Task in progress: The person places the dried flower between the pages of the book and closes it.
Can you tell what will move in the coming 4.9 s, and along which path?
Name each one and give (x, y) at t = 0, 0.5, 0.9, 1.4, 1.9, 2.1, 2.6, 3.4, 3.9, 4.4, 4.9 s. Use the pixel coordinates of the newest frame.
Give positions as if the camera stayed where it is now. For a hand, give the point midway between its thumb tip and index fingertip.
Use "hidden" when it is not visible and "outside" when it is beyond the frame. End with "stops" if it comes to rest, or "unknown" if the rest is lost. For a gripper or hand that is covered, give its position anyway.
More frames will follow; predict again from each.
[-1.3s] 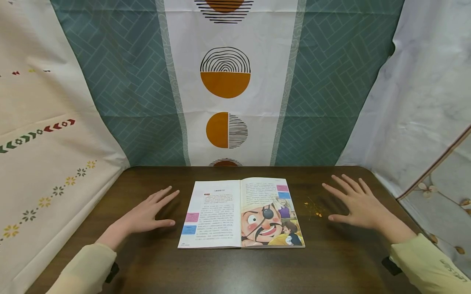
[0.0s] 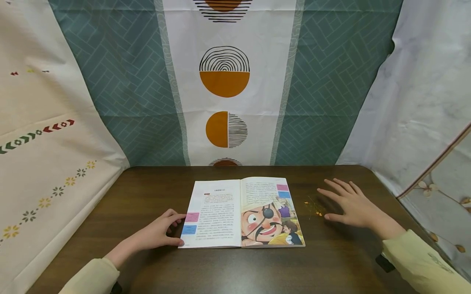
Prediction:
thin golden flower sprig: (308, 207) (308, 207) (308, 207) (307, 207) (304, 210) (304, 212) (309, 214) (310, 214) (310, 214) (310, 218) (310, 218)
right hand: (319, 204) (314, 208) (312, 214) (307, 216) (308, 220) (310, 222) (320, 227) (322, 221) stops

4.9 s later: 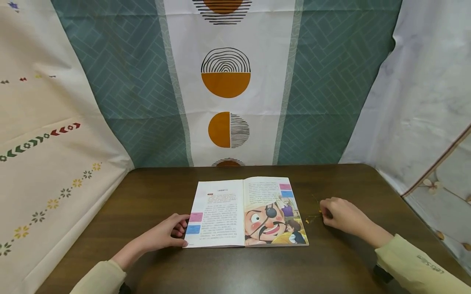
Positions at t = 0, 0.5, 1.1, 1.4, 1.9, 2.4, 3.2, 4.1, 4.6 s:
thin golden flower sprig: (313, 217) (314, 219) (314, 219) (314, 215) (303, 198) (279, 183) (239, 182) (217, 194) (216, 204)
right hand: (324, 217) (325, 217) (321, 216) (321, 212) (311, 196) (285, 181) (244, 177) (222, 190) (218, 199)

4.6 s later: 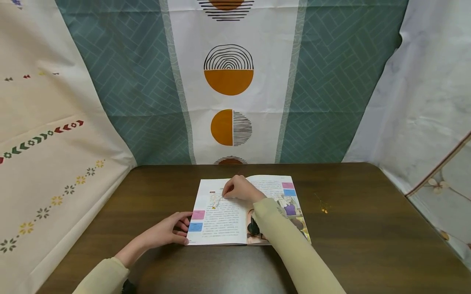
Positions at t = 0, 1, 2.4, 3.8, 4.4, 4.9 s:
right hand: (220, 197) (218, 203) (233, 200) (275, 212) (276, 232) (278, 232)

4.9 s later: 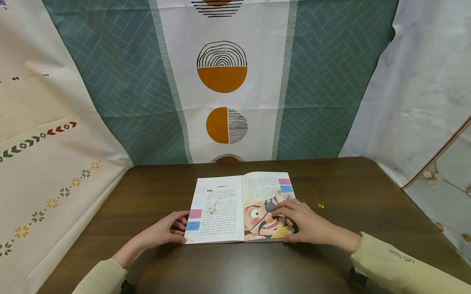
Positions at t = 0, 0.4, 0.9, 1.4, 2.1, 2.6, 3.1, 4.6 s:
book page with pirate illustration: (270, 206) (270, 206) (270, 206) (269, 205) (270, 205) (271, 204) (271, 203) (254, 205)
right hand: (275, 229) (276, 232) (271, 234) (269, 236) (274, 232) (290, 216) (293, 203) (261, 179)

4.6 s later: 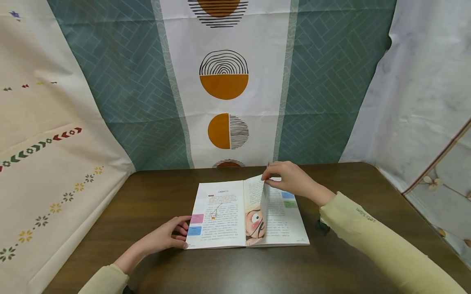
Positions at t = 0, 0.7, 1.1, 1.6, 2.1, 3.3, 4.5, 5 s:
book page with pirate illustration: (256, 208) (243, 205) (231, 205) (224, 216) (222, 219) (221, 219) (222, 214) (222, 214)
right hand: (263, 183) (233, 179) (215, 185) (200, 199) (198, 209) (206, 213) (238, 212) (240, 213)

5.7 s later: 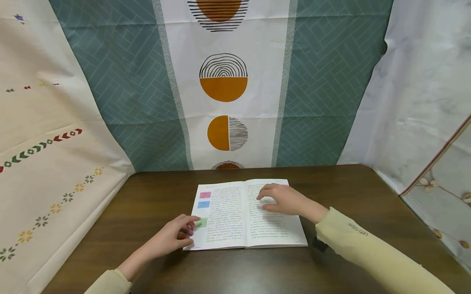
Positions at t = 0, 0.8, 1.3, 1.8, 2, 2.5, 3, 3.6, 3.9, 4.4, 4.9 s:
left hand: (195, 232) (199, 235) (199, 244) stops
right hand: (258, 205) (293, 202) (307, 199) (312, 195) (316, 198) (316, 200) (316, 203) (323, 205) (326, 206) (332, 208) (334, 210)

